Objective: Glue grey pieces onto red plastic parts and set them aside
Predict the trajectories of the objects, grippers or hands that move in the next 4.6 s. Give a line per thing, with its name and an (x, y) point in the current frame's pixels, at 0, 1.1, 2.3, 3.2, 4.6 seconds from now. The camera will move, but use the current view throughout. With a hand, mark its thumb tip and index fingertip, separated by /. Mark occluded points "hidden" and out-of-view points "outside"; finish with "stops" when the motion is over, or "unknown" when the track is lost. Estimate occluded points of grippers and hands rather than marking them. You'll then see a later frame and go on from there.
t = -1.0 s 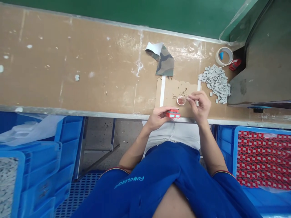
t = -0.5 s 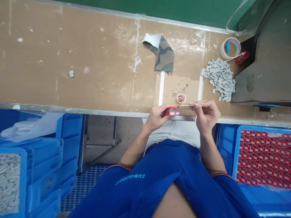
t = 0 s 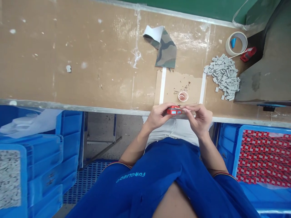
red plastic toy car body: (175, 111) (174, 112) (174, 114) (173, 117) (174, 112)
thin glue applicator stick: (181, 108) (187, 99) stops
small grey plastic piece: hidden (214, 89) (180, 113) (177, 117) (176, 112)
right hand: (182, 110)/(185, 110) (215, 90)/(213, 88) (182, 114)/(179, 113) (180, 118)/(175, 117) (177, 116)/(178, 120)

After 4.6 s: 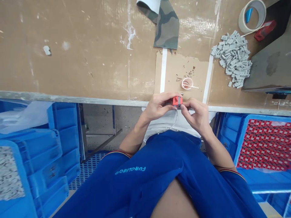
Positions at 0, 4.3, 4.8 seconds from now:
left hand: (178, 109)/(182, 97) (163, 89)/(168, 87) (169, 96)/(173, 94)

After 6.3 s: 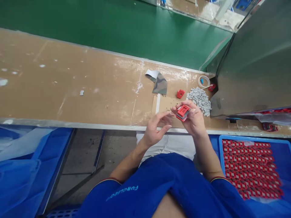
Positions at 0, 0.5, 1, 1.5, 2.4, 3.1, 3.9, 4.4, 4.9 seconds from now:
red plastic toy car body: (183, 112) (170, 127) (166, 124) (167, 124) (168, 125) (167, 123) (167, 124) (167, 126) (166, 127)
thin glue applicator stick: (177, 115) (177, 115) (177, 112) (178, 114) (173, 122) (176, 115) stops
small grey plastic piece: hidden hidden hidden hidden hidden hidden (192, 112) (186, 118) (172, 126)
left hand: (170, 127)/(169, 114) (173, 131)/(174, 123) (170, 128)/(169, 121) (170, 128)/(169, 121) (170, 127)/(170, 122) (168, 126)/(169, 118) (167, 127)/(171, 116) (168, 129)/(171, 120) (168, 129)/(171, 121)
right hand: (189, 109)/(180, 104) (179, 126)/(181, 121) (178, 112)/(178, 114) (182, 114)/(183, 116) (174, 123)/(175, 124) (192, 109)/(191, 107) (192, 113)/(191, 112) (188, 118)/(187, 118) (174, 126)/(174, 127)

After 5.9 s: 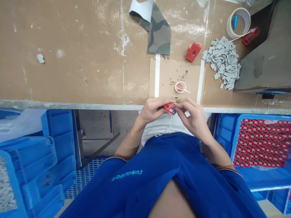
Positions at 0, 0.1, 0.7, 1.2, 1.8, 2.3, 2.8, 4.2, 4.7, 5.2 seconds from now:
red plastic toy car body: (170, 108) (170, 108) (171, 102) stops
left hand: (172, 111)/(177, 102) (172, 111)/(176, 101) (173, 109)/(177, 96) (173, 110)/(176, 98) (172, 110)/(176, 95) (173, 113)/(175, 100) stops

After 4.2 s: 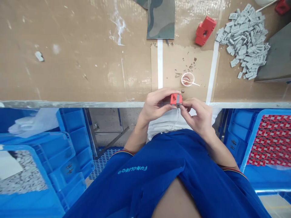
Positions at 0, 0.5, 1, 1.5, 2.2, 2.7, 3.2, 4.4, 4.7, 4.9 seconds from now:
red plastic toy car body: (176, 99) (177, 100) (177, 98) (174, 103) (231, 133) outside hidden hidden hidden hidden
red plastic toy car body: (205, 31) (205, 31) (205, 31) (205, 31) (205, 31) (205, 31) (203, 32) (165, 94) (173, 97) (173, 97)
thin glue applicator stick: (192, 82) (192, 82) (192, 82) (192, 82) (192, 82) (192, 82) (192, 82) (194, 76) (196, 77) (199, 80)
left hand: (179, 110)/(181, 95) (178, 110)/(180, 96) (178, 109)/(180, 96) (173, 112)/(171, 97) (212, 134)/(231, 123) (160, 91)/(169, 70) (201, 42)/(209, 31) (165, 101)/(167, 82) (177, 103)/(175, 88) (177, 102)/(175, 89)
right hand: (182, 107)/(180, 110) (179, 107)/(182, 111) (179, 108)/(181, 111) (174, 115)/(181, 97) (227, 137)/(238, 122) outside outside (196, 76)/(192, 76) (201, 77)/(199, 77) (205, 78)/(204, 79)

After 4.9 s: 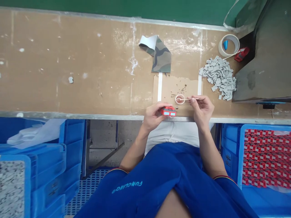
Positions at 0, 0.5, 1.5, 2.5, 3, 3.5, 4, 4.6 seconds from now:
red plastic toy car body: (169, 111) (169, 112) (166, 111) (167, 111) (169, 115) (169, 116) (168, 117) (168, 119)
thin glue applicator stick: (188, 99) (179, 108) (183, 101) stops
small grey plastic piece: hidden hidden hidden (211, 99) (192, 112) (174, 113) (173, 113) (172, 116)
left hand: (172, 116)/(171, 106) (173, 115)/(171, 108) (170, 115)/(167, 106) (171, 117)/(167, 108) (172, 120)/(175, 109) (172, 121)/(173, 110) (172, 120)/(173, 109) (170, 119)/(174, 113)
right hand: (191, 98)/(192, 98) (181, 111)/(182, 109) (190, 100)/(189, 94) (215, 100)/(212, 98) (193, 111)/(192, 112) (175, 113)/(173, 114) (174, 113)/(173, 115) (175, 119)/(172, 121)

